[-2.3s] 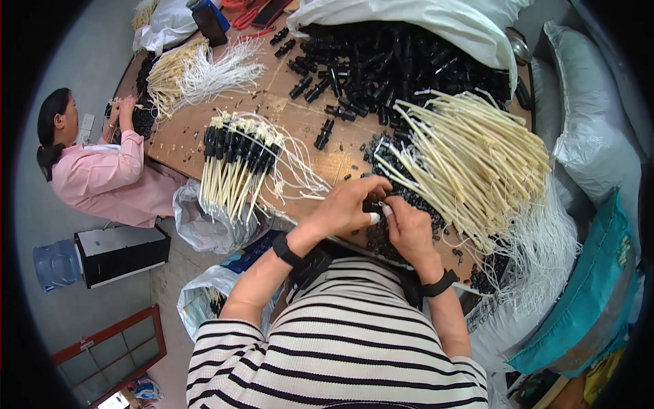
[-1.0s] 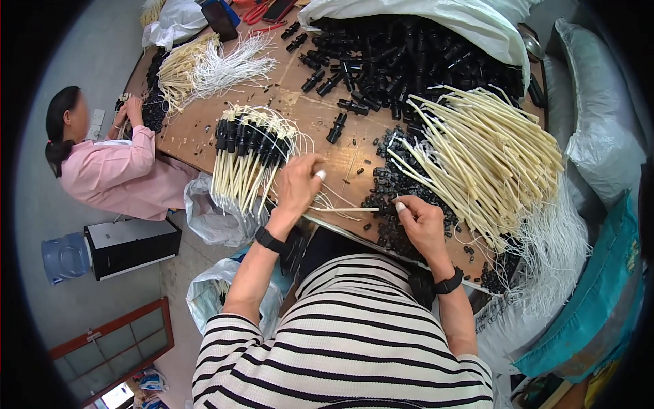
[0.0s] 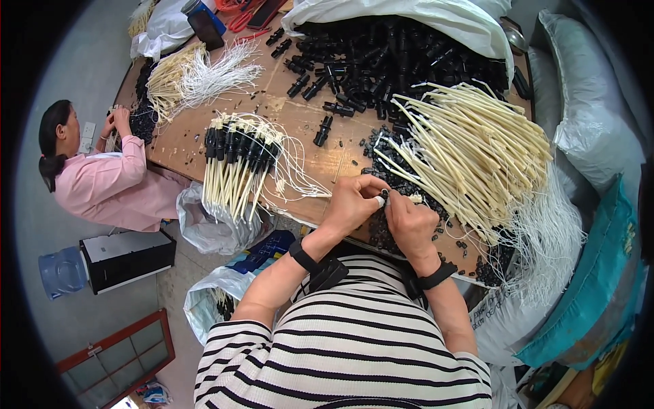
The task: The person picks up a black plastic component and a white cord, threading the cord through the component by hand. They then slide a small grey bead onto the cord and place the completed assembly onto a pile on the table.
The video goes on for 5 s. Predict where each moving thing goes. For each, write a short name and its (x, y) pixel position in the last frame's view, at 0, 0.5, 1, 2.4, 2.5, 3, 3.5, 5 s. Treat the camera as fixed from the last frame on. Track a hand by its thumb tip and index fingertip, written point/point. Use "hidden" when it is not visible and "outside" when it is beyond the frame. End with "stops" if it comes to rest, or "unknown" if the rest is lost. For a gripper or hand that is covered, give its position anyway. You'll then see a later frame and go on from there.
black plastic connector: hidden hidden (373, 200) (276, 164) stops
cream stick with white cord: (323, 195) (400, 205) (394, 199) (259, 187) stops
black plastic connector: (323, 131) (323, 131) (323, 131) (336, 151) (343, 157) (339, 170) hidden hidden
cream stick with white cord: hidden hidden hidden (410, 176) (410, 176) (401, 178) (397, 208) (318, 199)
left hand: (377, 198)/(386, 186) (365, 192)/(368, 185) (367, 206)/(378, 191) (339, 157)/(352, 141) (345, 166)/(353, 147) (340, 170)/(344, 162) (373, 194)/(381, 191) (363, 201)/(380, 189)
right hand: (392, 201)/(393, 197) (389, 199)/(398, 197) (400, 214)/(386, 198) (439, 188)/(440, 184) (432, 189)/(432, 182) (411, 193)/(408, 181) (403, 212)/(409, 191) (392, 203)/(392, 196)

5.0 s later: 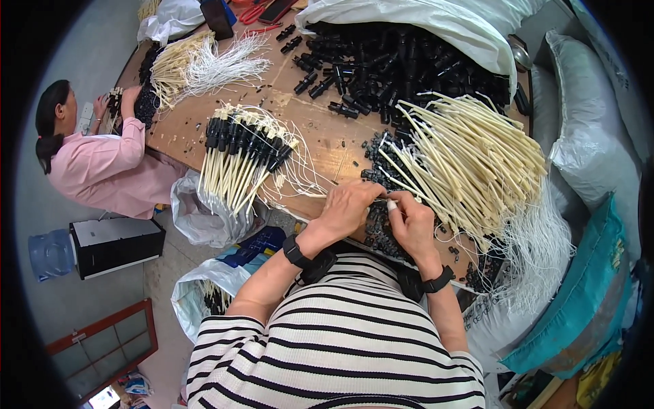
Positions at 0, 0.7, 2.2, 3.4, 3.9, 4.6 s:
black plastic connector: hidden hidden (387, 203) (388, 197) (385, 203) (275, 144)
cream stick with white cord: (317, 196) (336, 237) hidden (328, 191) (296, 182) (258, 172)
left hand: (361, 201)/(378, 191) (369, 214)/(372, 211) (378, 198)/(383, 192) (383, 195)/(395, 181) (377, 204)/(385, 195) (270, 145)/(263, 126)
right hand: (389, 205)/(390, 198) (381, 219)/(376, 214) (396, 197)/(395, 197) (400, 205)/(399, 194) (397, 212)/(397, 200) (365, 225)/(365, 202)

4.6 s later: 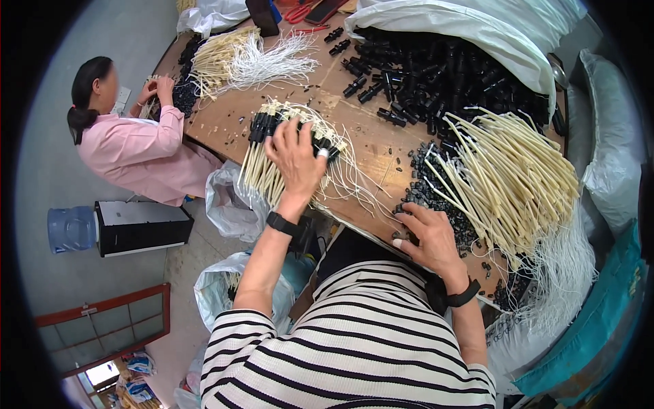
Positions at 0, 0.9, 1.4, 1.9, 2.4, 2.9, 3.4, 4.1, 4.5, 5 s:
black plastic connector: (391, 118) (372, 162) (380, 169) (388, 176) (409, 194) hidden hidden (421, 232) (420, 229) (422, 224)
cream stick with white cord: hidden (427, 190) (415, 180) (402, 169) (423, 191) (347, 200) (364, 215) (386, 234) (386, 226) (388, 216)
left hand: (316, 146)/(311, 127) (376, 166)/(382, 159) (406, 205)/(419, 200) (386, 183)/(387, 175) (399, 203)/(412, 189) (399, 211)/(421, 199) (408, 218)/(415, 218) (384, 173)/(394, 162) (387, 178)/(399, 164) (373, 171)/(379, 164)
right hand: (405, 235)/(406, 212) (441, 219)/(442, 204) (431, 228)/(423, 214) (492, 236)/(489, 236) (431, 215)/(430, 207) (424, 219)/(424, 210) (418, 230)/(417, 225) (432, 227)/(431, 227) (432, 221)/(430, 223) (434, 218)/(431, 220)

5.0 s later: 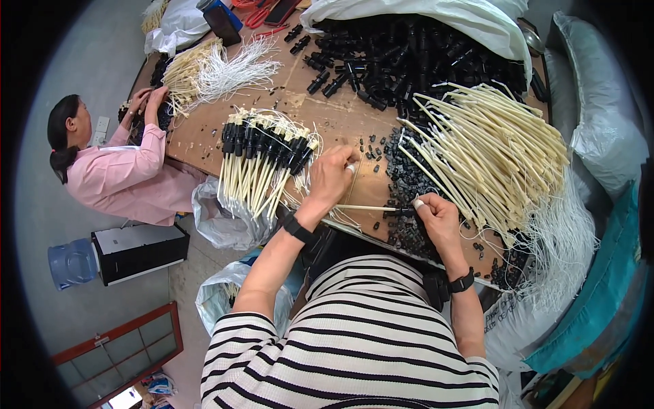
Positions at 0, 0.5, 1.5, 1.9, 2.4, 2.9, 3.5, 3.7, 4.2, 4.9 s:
black plastic connector: (406, 211) (404, 208) (409, 204) (412, 203) (398, 196) (355, 180) (300, 161) hidden hidden hidden
cream stick with white cord: (370, 208) (371, 205) (345, 185) (341, 193) (327, 210) (320, 203) (281, 190) hidden hidden hidden
black plastic connector: (372, 100) (372, 100) (372, 100) (372, 100) (372, 100) (372, 100) (372, 100) (375, 101) (375, 136) (379, 160)
cream stick with white cord: hidden hidden hidden hidden hidden hidden hidden (429, 175) (433, 171) (343, 186)
left hand: (348, 164)/(353, 156) (365, 159)/(373, 151) (398, 193)/(406, 186) (400, 202)/(410, 189) (395, 201)/(402, 190) (383, 208)/(395, 196) (353, 142)/(359, 121) (368, 111)/(376, 97) (376, 142)/(376, 128) (405, 213)/(416, 207)
right hand: (417, 204)/(415, 206) (416, 201)/(415, 204) (409, 197)/(411, 191) (426, 197)/(422, 188) (419, 209)/(408, 191) (401, 207)/(404, 198) (422, 203)/(424, 188) (456, 204)/(458, 198) (452, 196)/(453, 194) (419, 199)/(424, 197)

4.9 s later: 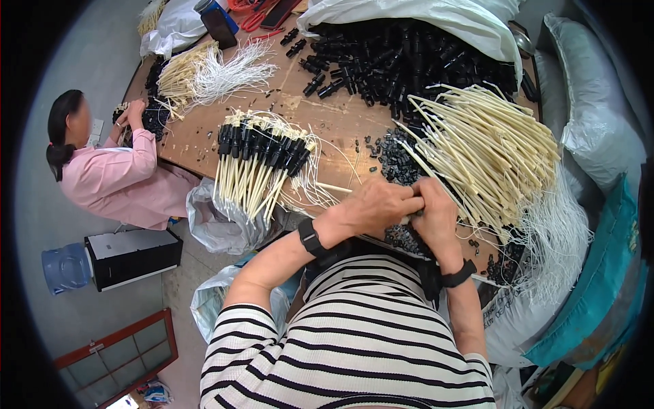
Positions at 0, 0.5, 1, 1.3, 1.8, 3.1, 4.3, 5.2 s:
black plastic connector: (373, 161) (376, 180) (383, 197) (381, 206) (391, 208) (387, 199) hidden hidden
cream stick with white cord: (337, 188) (392, 169) (314, 196) (316, 205) (363, 209) (407, 197) hidden hidden
left hand: (400, 212)/(411, 206) (378, 188)/(381, 180) (368, 200)/(385, 186) (376, 209)/(395, 190) (370, 174)/(377, 156) (383, 204)/(393, 189) (360, 106)/(354, 96) (358, 169)/(373, 161)
right hand: (413, 199)/(417, 196) (389, 212)/(393, 202) (399, 203)/(397, 195) (391, 213)/(390, 202) (401, 204)/(400, 199) (407, 214)/(401, 198) (440, 202)/(444, 199) (433, 187)/(439, 188)

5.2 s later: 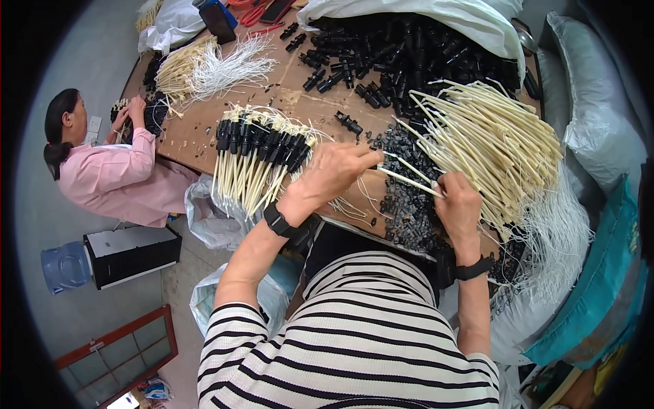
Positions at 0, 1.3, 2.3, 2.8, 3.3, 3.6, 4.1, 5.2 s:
black plastic connector: hidden (385, 188) (397, 201) (404, 189) (405, 192) (392, 192) (328, 154) (295, 152)
cream stick with white cord: (411, 182) (410, 185) (366, 202) (387, 190) (337, 191) (422, 191) (355, 139) (277, 179)
black plastic connector: (348, 124) (348, 124) (348, 124) (348, 124) (348, 124) (348, 124) (348, 124) (376, 170)
cream stick with white cord: (414, 170) (414, 170) (414, 170) (414, 170) (414, 170) (414, 170) (400, 176) (400, 188)
left hand: (361, 164)/(376, 156) (372, 191)/(387, 178) (362, 132)/(369, 125) (394, 175)/(398, 168) (400, 198)/(411, 181) (390, 197)/(399, 186) (323, 155)/(325, 151) (373, 171)/(383, 163)
right hand: (436, 183)/(442, 185) (405, 196)/(402, 187) (410, 196)/(408, 194) (418, 187)/(418, 185) (422, 195)/(418, 186) (418, 209)/(405, 192) (403, 183)/(408, 172) (422, 205)/(419, 192)

